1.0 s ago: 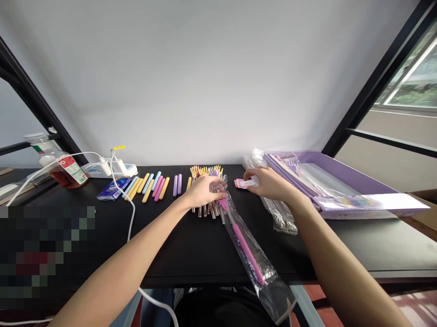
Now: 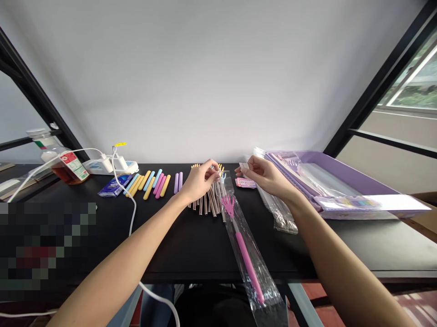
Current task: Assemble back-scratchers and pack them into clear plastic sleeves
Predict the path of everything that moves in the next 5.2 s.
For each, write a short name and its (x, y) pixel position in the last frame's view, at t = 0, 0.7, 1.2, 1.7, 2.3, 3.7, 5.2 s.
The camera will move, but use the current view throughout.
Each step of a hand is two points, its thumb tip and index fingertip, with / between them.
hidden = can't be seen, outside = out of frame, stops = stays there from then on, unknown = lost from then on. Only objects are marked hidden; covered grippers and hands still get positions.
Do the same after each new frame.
pink back-scratcher in clear sleeve: (242, 246) (243, 246) (243, 244) (243, 244) (243, 243) (245, 238) (240, 202)
small printed header card: (244, 168) (229, 173) (228, 176) (228, 176) (227, 181) (227, 183) (206, 158)
left hand: (221, 174)/(220, 174) (226, 185)/(225, 172) (225, 186)/(227, 173) (226, 185)/(228, 173) (230, 183)/(227, 170) (229, 184)/(227, 178) (221, 168)/(204, 140)
right hand: (239, 170)/(250, 175) (237, 172)/(236, 170) (237, 173)/(232, 173) (238, 174)/(233, 173) (236, 181)/(226, 180) (232, 182)/(238, 178) (231, 203)/(242, 202)

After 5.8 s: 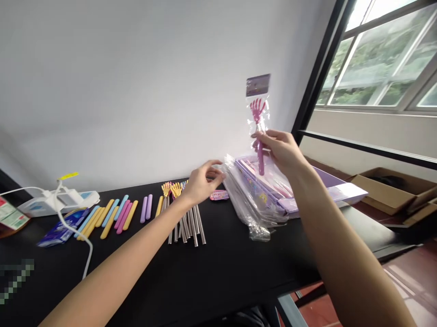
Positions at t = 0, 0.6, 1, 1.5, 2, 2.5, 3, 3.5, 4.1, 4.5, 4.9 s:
pink back-scratcher in clear sleeve: (259, 136) (277, 183) (269, 181) stops
small printed header card: (258, 85) (260, 161) hidden hidden hidden hidden hidden hidden hidden hidden hidden
telescopic metal rod with blue claw: hidden (198, 213) (198, 213) (198, 213) (198, 213) (201, 215) (204, 198) (187, 207) (188, 206) (186, 207) (186, 209)
light blue handle grip: (121, 207) (121, 207) (121, 207) (121, 207) (121, 207) (121, 207) (121, 207) (121, 207) (121, 207) (115, 211) (108, 215)
left hand: (227, 174)/(223, 165) (272, 190)/(271, 182) (243, 179)/(246, 177) (215, 190)/(220, 190) (174, 199)/(178, 204) (185, 211)/(187, 208) (176, 199)/(176, 201) (158, 192)/(157, 190) (159, 195)/(157, 193) (138, 205)/(143, 204) (135, 207)/(140, 197)
right hand: (253, 133)/(252, 140) (273, 177)/(275, 168) (255, 165)/(254, 167) (241, 178)/(240, 175) (197, 206)/(199, 204) (200, 211)/(201, 204) (201, 194)/(202, 190) (184, 204)/(181, 197) stops

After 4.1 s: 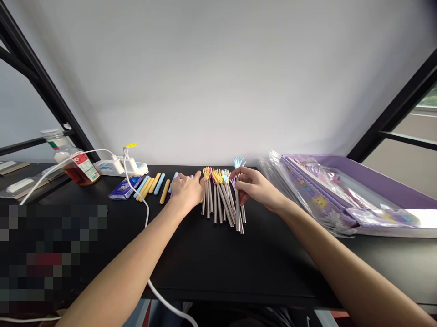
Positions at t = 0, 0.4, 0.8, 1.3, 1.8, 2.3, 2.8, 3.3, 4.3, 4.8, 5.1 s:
telescopic metal rod with blue claw: (238, 191) (236, 191) (234, 193) (243, 175) (263, 159) (267, 162) (260, 163) (249, 172) (250, 180) (249, 183) (245, 179)
light blue handle grip: (173, 180) (166, 182) (158, 184) (213, 170) (215, 185) (214, 179) (216, 177) (207, 172) (220, 181) (222, 183) (217, 178)
left hand: (204, 176)/(198, 174) (183, 181)/(185, 181) (180, 183)/(183, 174) (208, 174)/(222, 163) (225, 181)/(230, 180) (223, 178)/(222, 177) (229, 177)/(225, 176) (216, 175)/(213, 179) (232, 183)/(231, 181) (235, 185)/(231, 184) (231, 183)/(226, 178)
right hand: (234, 188)/(230, 180) (234, 188)/(230, 179) (232, 190)/(228, 181) (239, 171)/(255, 160) (263, 156)/(273, 155) (260, 159)/(268, 162) (262, 156)/(265, 162) (254, 172)/(255, 179) (247, 181)/(249, 191) (245, 185)/(248, 193) (245, 181)/(243, 184)

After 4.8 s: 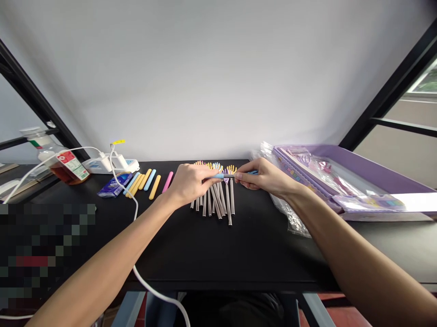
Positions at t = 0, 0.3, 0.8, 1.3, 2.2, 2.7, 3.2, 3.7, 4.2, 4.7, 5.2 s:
telescopic metal rod with blue claw: (236, 175) (231, 171) (230, 166) (244, 151) (249, 152) (258, 154) (263, 149) (250, 150) (247, 149) (234, 156) (240, 152)
light blue handle grip: (209, 176) (203, 172) hidden hidden (140, 178) (154, 189) (147, 172) (129, 164) (132, 167) (139, 174) (160, 166)
left hand: (222, 179)/(219, 178) (218, 176)/(214, 172) (217, 172)/(215, 173) (200, 166)/(202, 168) (196, 166)/(193, 175) (218, 169)/(213, 171) (196, 164)/(197, 166) (191, 158)/(191, 159) (194, 161)/(195, 161) (201, 165)/(199, 171) (196, 162)/(195, 162)
right hand: (231, 178)/(236, 185) (230, 173)/(230, 177) (234, 161)/(243, 154) (275, 131)/(275, 140) (298, 126)/(295, 136) (245, 147)/(244, 155) (268, 135)/(267, 143) (280, 141)/(279, 141) (280, 135)/(276, 147) (265, 141)/(262, 148) (286, 132)/(278, 142)

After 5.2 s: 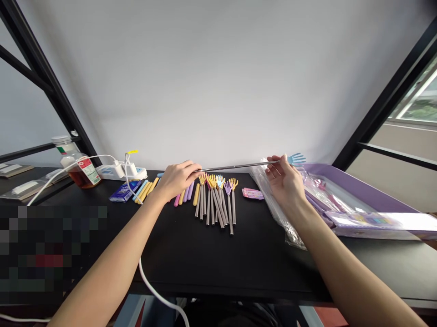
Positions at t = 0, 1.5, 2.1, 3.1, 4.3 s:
telescopic metal rod with blue claw: (242, 166) (249, 173) (246, 176) (243, 169) (258, 166)
light blue handle grip: (171, 174) (210, 177) (217, 183) hidden hidden
left hand: (202, 173)/(201, 173) (213, 178)/(207, 186) (226, 182)/(221, 190) (207, 180)/(207, 178) (193, 174)/(182, 181)
right hand: (282, 152)/(276, 159) (262, 162)/(253, 168) (243, 169)/(234, 174) (269, 155)/(274, 163) (320, 153)/(322, 160)

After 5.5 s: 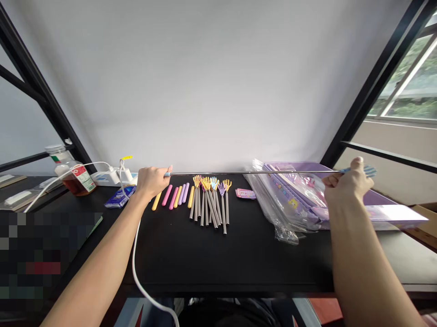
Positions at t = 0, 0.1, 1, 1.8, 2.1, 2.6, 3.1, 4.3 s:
telescopic metal rod with blue claw: (270, 173) (260, 172) (232, 182) (236, 180) (239, 182) (218, 163) (222, 168) (222, 191)
light blue handle grip: (157, 175) (170, 178) (201, 184) (219, 194) (221, 198) (217, 201) (219, 202) (248, 192)
empty clear plastic sleeve: hidden hidden hidden (271, 202) (272, 200) (243, 204) (203, 172) (182, 173)
left hand: (172, 169)/(167, 179) (183, 172)/(178, 179) (212, 177)/(204, 187) (232, 191)/(233, 199) (235, 195)/(234, 202) (221, 174)/(226, 186) (226, 178)/(230, 184) (207, 181)/(208, 174)
right hand: (347, 156)/(352, 171) (311, 151)/(321, 167) (224, 173)/(233, 196) (272, 190)/(270, 185) (275, 182)/(271, 180) (224, 193)/(218, 194) (216, 194)/(223, 203) (238, 191)/(242, 199)

